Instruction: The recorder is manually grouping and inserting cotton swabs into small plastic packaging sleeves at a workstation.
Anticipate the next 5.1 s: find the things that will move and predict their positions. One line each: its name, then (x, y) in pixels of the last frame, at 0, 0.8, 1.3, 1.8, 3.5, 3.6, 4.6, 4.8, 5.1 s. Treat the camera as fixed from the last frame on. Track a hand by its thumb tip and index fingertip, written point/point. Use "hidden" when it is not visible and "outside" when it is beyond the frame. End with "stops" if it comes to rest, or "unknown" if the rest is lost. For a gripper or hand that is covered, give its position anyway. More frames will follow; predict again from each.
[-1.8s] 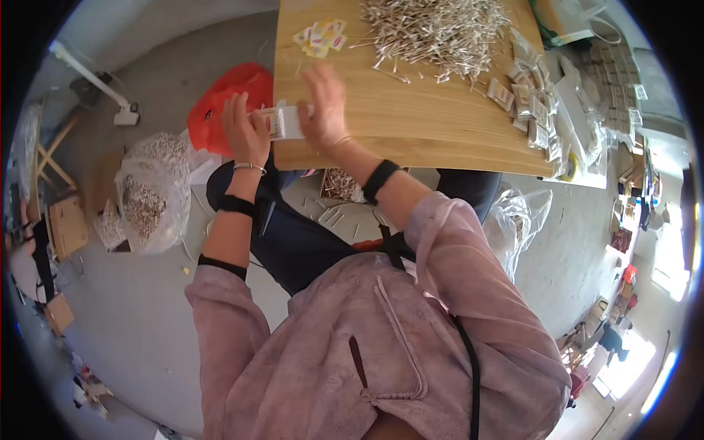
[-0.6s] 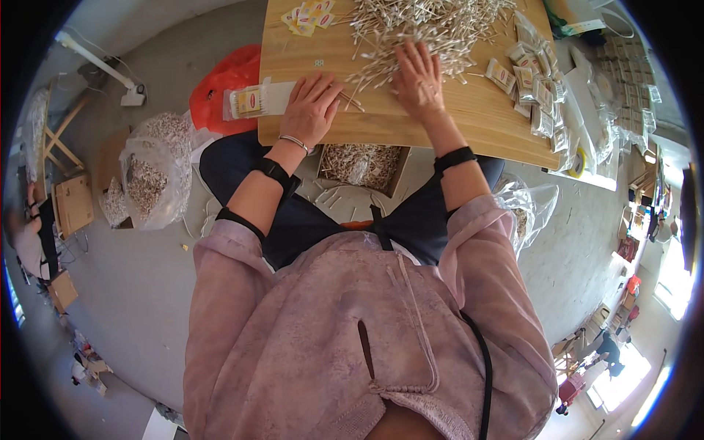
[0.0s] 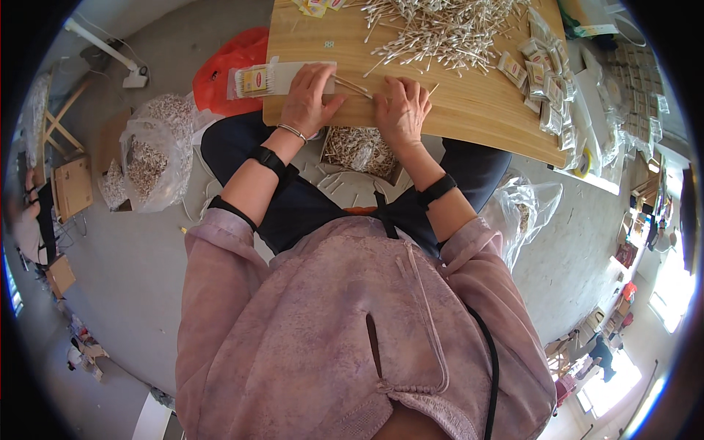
single cotton swab: hidden (371, 70) (357, 69) (356, 70) (363, 72) (363, 73) (368, 77) stops
left hand: (343, 95)/(335, 74) (341, 86)/(337, 74) (359, 76)/(348, 69) (351, 62)/(352, 64) (364, 63)/(367, 62) (363, 63)/(366, 62) (361, 67)/(369, 67) (360, 66)/(368, 67) (364, 71)/(372, 70)
right hand: (379, 96)/(386, 80) (377, 72)/(374, 65) (364, 72)/(366, 68) (361, 77)/(364, 75) (368, 74)/(363, 76) (368, 75)/(364, 77) (363, 82)/(359, 90) stops

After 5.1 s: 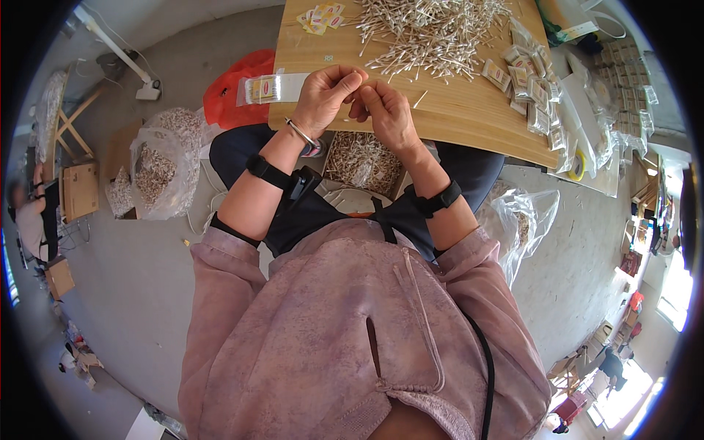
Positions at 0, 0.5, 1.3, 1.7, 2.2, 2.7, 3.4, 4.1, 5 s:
single cotton swab: (420, 99) (420, 99) (420, 99) (389, 93) hidden hidden hidden hidden hidden
left hand: (358, 78)/(365, 79) (356, 94)/(358, 88) (343, 106)/(339, 94) (346, 110)/(342, 106) (345, 110)/(340, 105) (348, 111)/(343, 106) (347, 111)/(341, 105) (347, 111)/(341, 94) (348, 108)/(337, 81)
right hand: (359, 90)/(353, 98) (364, 108)/(362, 113) (393, 122)/(388, 112) (394, 101)/(394, 98) (382, 124)/(377, 116) (360, 90)/(359, 82) (382, 76)/(381, 70) (381, 77)/(374, 67) (373, 111)/(371, 104)

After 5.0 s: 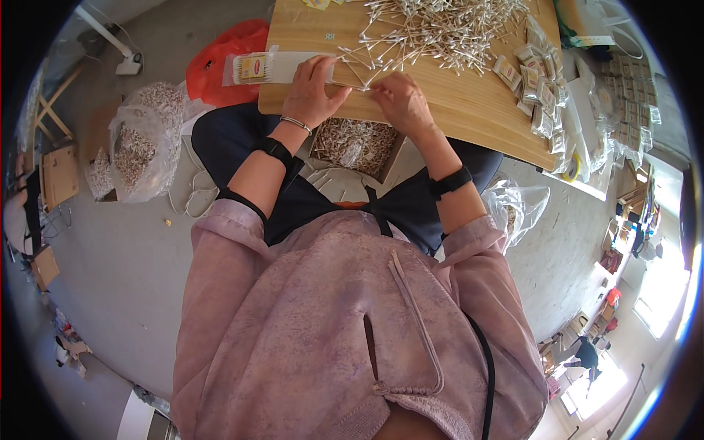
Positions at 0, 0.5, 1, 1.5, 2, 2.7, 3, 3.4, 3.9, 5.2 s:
left hand: (345, 89)/(336, 60) (345, 92)/(337, 77) (343, 91)/(340, 65) (344, 91)/(341, 67) (344, 90)/(336, 60) (343, 90)/(344, 67) (343, 92)/(343, 71) (343, 92)/(343, 66) (343, 90)/(342, 66) (332, 85)/(328, 49)
right hand: (373, 95)/(371, 87) (354, 66)/(358, 62) (375, 81)/(384, 84) (388, 81)/(392, 81) (383, 75)/(382, 69) (392, 65)/(386, 53) (376, 60)/(379, 53) (362, 58)/(362, 53) (402, 80)/(406, 72) (378, 119)/(374, 110)

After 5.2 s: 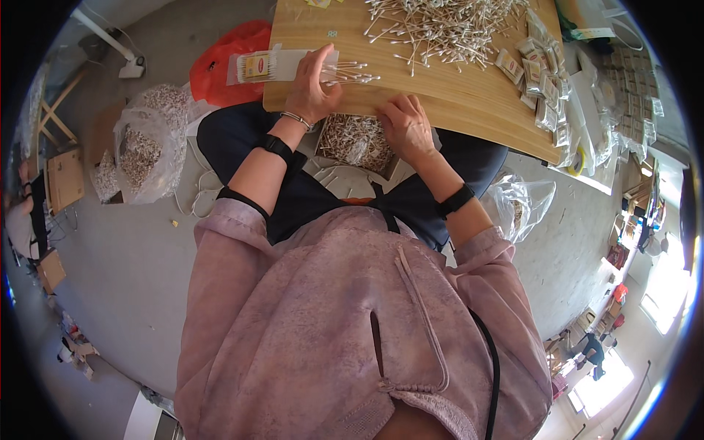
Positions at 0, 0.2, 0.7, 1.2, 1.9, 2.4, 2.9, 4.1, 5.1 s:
bunch of cotton swabs: (349, 73) (342, 72) (332, 69) (334, 70) (338, 72) (346, 73) (336, 70) stops
left hand: (336, 82)/(331, 46) (321, 75)/(316, 42) (312, 70)/(311, 41) (314, 67)/(314, 43) (323, 62)/(324, 40) (335, 59)/(334, 41) (315, 56)/(319, 39) (307, 54)/(313, 38) (314, 56)/(322, 40)
right hand: (383, 115)/(378, 107) (354, 99)/(357, 70) (332, 101)/(343, 60) (336, 93)/(343, 54) (342, 89)/(346, 61) (353, 86)/(358, 51) (334, 89)/(352, 52) (326, 84)/(343, 49) (319, 93)/(331, 56)

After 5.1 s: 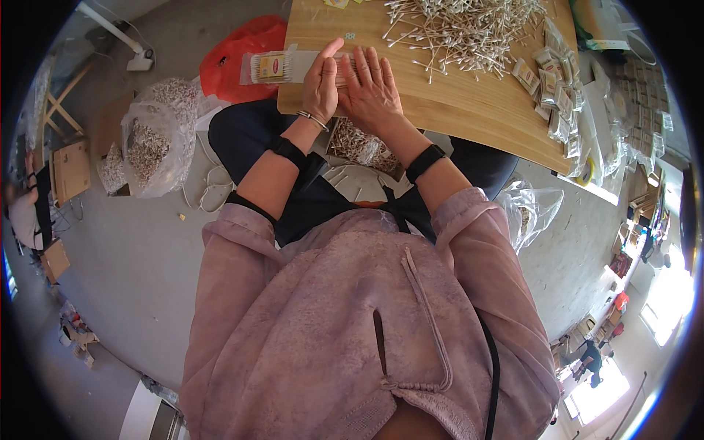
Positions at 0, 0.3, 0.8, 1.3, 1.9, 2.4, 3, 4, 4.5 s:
left hand: (330, 57)/(337, 40) (316, 56)/(324, 38) (320, 53)/(332, 37) (313, 53)/(326, 37) (317, 54)/(329, 39) (314, 54)/(328, 40) (324, 75)/(325, 59) (350, 102)/(342, 76) (353, 94)/(344, 71)
right hand: (334, 95)/(346, 57) (340, 92)/(360, 49) (354, 68)/(369, 42) (366, 61)/(370, 41) (361, 60)/(361, 43) (390, 60)/(395, 36) (335, 97)/(356, 53) (343, 95)/(356, 54) (344, 91)/(356, 54)

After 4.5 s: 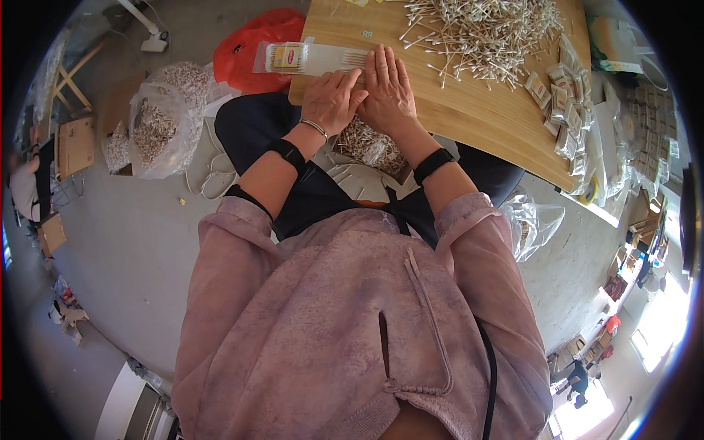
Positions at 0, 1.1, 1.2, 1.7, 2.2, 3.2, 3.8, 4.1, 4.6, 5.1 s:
single cotton swab: hidden hidden hidden hidden hidden (407, 59) (407, 59) (407, 59) (405, 55) (362, 52)
left hand: (365, 93)/(358, 69) (356, 75)/(356, 55) (353, 73)/(353, 53) (350, 58)/(350, 49) (353, 61)/(351, 54) (353, 59)/(353, 53) (356, 59)/(353, 53) (356, 60)/(355, 53) (359, 60)/(357, 53) (352, 59)/(350, 40)
right hand: (356, 89)/(372, 53) (352, 90)/(371, 53) (350, 91)/(369, 54) (344, 93)/(367, 56) (432, 71)/(447, 73) (424, 66)/(429, 65) (398, 70)/(405, 68) (409, 98)/(415, 95) (411, 63)/(414, 59) (377, 56)/(376, 54)

